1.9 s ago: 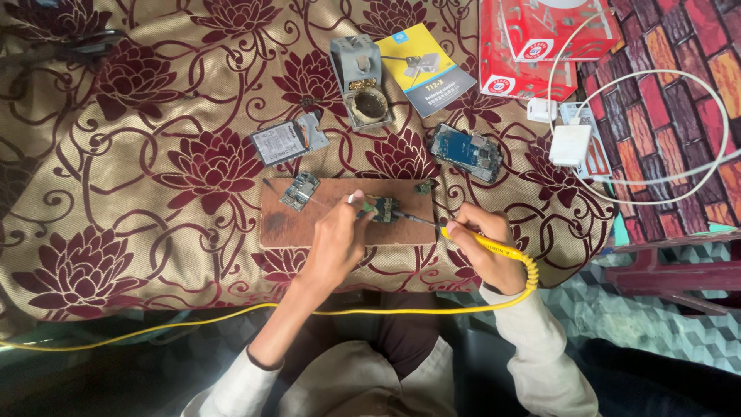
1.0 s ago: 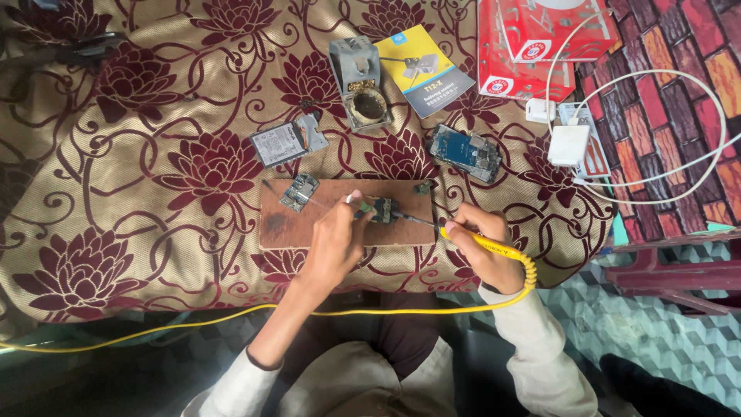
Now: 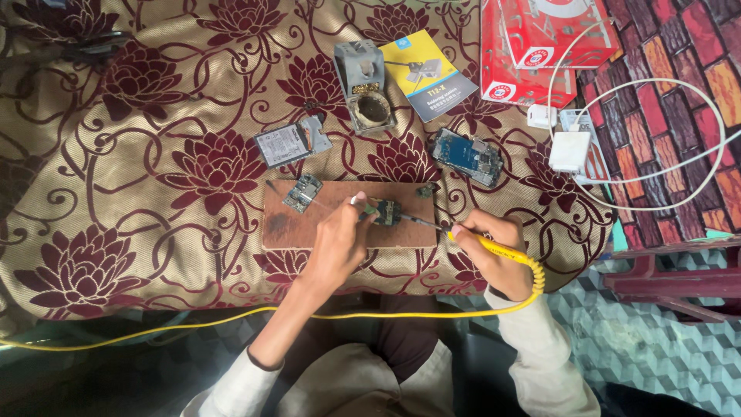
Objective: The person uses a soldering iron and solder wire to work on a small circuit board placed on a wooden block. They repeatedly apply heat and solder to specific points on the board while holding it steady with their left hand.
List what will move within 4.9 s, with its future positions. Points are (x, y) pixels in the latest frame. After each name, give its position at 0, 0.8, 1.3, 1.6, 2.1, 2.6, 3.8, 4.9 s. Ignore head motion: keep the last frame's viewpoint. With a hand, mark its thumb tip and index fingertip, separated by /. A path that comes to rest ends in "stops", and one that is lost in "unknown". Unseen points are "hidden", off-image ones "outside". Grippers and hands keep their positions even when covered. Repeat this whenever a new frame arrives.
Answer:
green solder wire tube: (366, 207) (367, 207) (368, 209) (368, 209) (369, 208) (368, 207) (342, 193) (324, 187)
left hand: (369, 218)/(363, 197) (369, 217)/(364, 197) (369, 219)/(366, 203) (369, 220)/(366, 200) (371, 219)/(366, 202) (371, 218)/(367, 202) (346, 202)/(339, 187) (331, 203)/(320, 179)
right hand: (457, 232)/(466, 241) (451, 235)/(462, 244) (448, 238)/(460, 247) (446, 238)/(457, 245) (444, 241)/(449, 248) (448, 234)/(458, 242) stops

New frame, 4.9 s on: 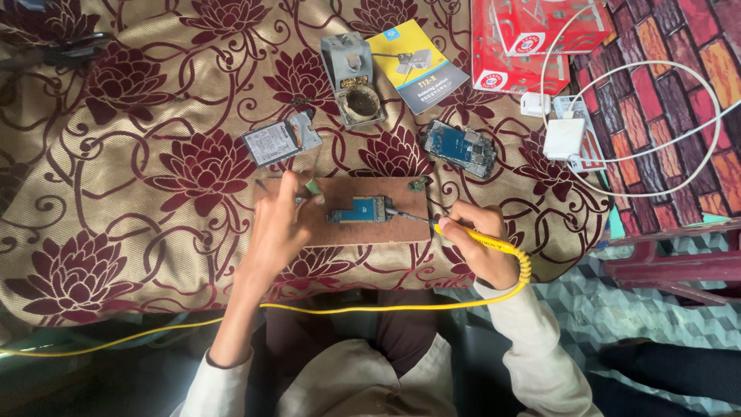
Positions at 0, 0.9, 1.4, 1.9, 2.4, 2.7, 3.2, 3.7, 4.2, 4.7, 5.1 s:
yellow soldering iron: (454, 232) (451, 232) (451, 233) (450, 234) (450, 234) (450, 234) (450, 234) (452, 234) (450, 234) (451, 234) (438, 242)
green solder wire tube: (310, 185) (344, 202) (350, 204) (359, 207) (357, 197) stops
left hand: (319, 201)/(306, 177) (350, 205)/(328, 201) (356, 209)/(339, 197) (364, 214)/(361, 204) (363, 204)/(352, 191) (359, 198)/(351, 188) (362, 199)/(349, 204) (360, 198)/(349, 191) (364, 198)/(349, 202) (368, 202)/(345, 180) (371, 205)/(352, 187)
right hand: (442, 224)/(454, 235) (439, 224)/(455, 236) (438, 227)/(452, 237) (437, 227)/(451, 237) (439, 227)/(450, 237) (438, 227)/(449, 236) (438, 227)/(449, 236) (438, 227)/(449, 235) (437, 227)/(448, 235) (438, 228)/(446, 236) (425, 238)/(438, 248)

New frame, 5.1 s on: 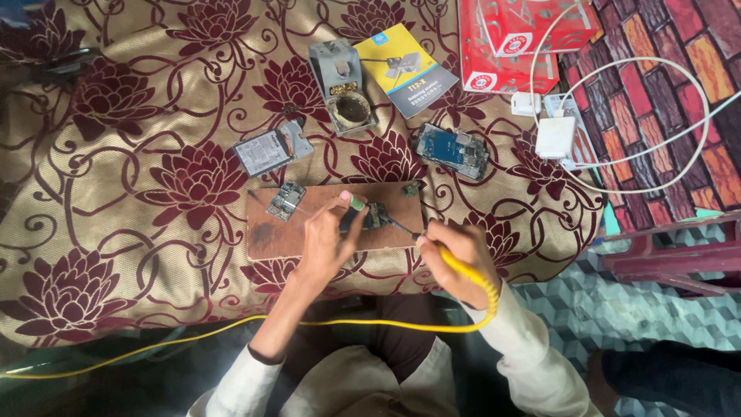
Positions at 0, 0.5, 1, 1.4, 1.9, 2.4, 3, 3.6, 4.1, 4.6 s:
yellow soldering iron: (432, 247) (431, 248) (430, 243) (430, 245) (429, 246) (441, 238) (441, 238) (442, 235) (443, 236) (451, 232)
right hand: (420, 242)/(432, 252) (420, 241)/(433, 252) (420, 237)/(433, 247) (421, 244)/(431, 248) (420, 243)/(429, 248) (431, 232)/(441, 244) (429, 232)/(439, 242) (434, 227)/(441, 238) (434, 230)/(443, 240) (442, 224)/(452, 236)

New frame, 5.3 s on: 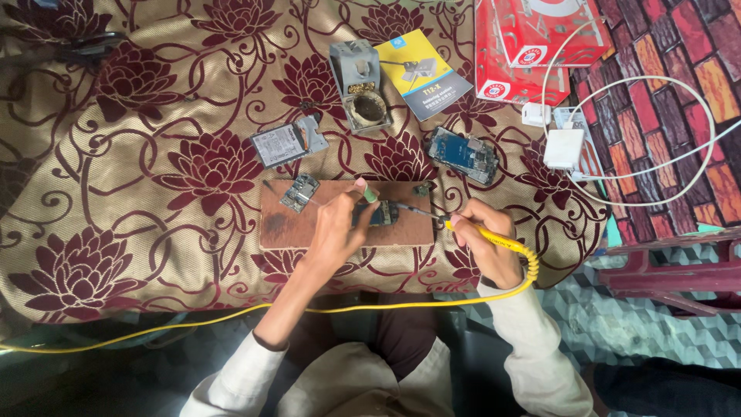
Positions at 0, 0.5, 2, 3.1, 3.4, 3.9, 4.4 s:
yellow soldering iron: (463, 228) (463, 229) (449, 247) (410, 276) (404, 277) (403, 274) (410, 277)
right hand: (456, 220)/(465, 234) (458, 220)/(463, 234) (440, 238)/(448, 245) (408, 276)/(409, 273) (400, 279)/(402, 274) (400, 275)/(401, 270) (409, 279)/(412, 276)

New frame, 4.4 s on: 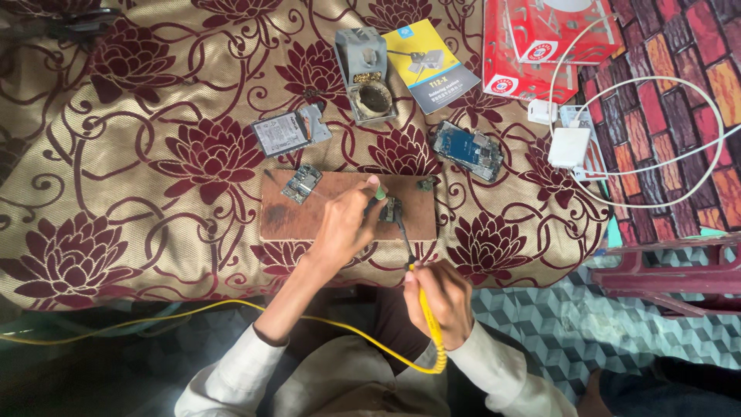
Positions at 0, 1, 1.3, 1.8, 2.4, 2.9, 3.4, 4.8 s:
yellow soldering iron: (415, 273) (445, 258) (450, 255) (441, 266) (435, 268) (433, 268) (432, 268) (426, 266)
right hand: (413, 275)/(416, 272) (441, 261)/(444, 255) (445, 257)/(447, 251) (435, 268)/(439, 260) (431, 273)/(436, 268) (430, 272)/(434, 269) (429, 273)/(434, 266) (422, 269)/(425, 262)

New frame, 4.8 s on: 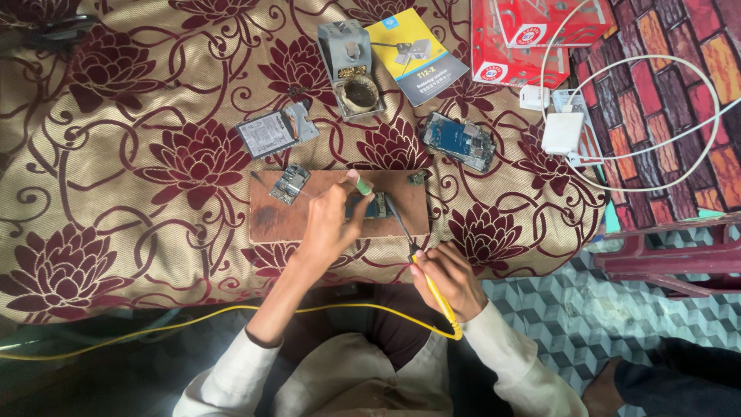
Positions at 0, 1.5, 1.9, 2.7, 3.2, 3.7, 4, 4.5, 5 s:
yellow soldering iron: (418, 262) (418, 265) (417, 261) (417, 268) (416, 263) (418, 261) (421, 267) (413, 277) (435, 257)
green solder wire tube: (361, 185) (363, 187) (365, 187) (366, 188) (364, 187) (345, 179) (307, 204) (294, 208) (238, 180)
blue L-shaped circuit board: (369, 206) (370, 206) (371, 205) (371, 207) (370, 207) (365, 209) (352, 213) (360, 210) (390, 199)
left hand: (370, 197)/(353, 178) (369, 198)/(357, 182) (370, 198)/(358, 180) (370, 199)/(358, 182) (370, 199)/(358, 182) (358, 194)/(332, 181) (324, 215)/(312, 208) (311, 216)/(274, 214) (262, 186)/(221, 188)
right hand: (415, 265)/(417, 258) (416, 269)/(419, 264) (414, 265)/(418, 264) (415, 271)/(419, 271) (413, 267)/(416, 261) (413, 264)/(416, 259) (419, 270)/(423, 265) (413, 279)/(415, 274) (432, 259)/(435, 254)

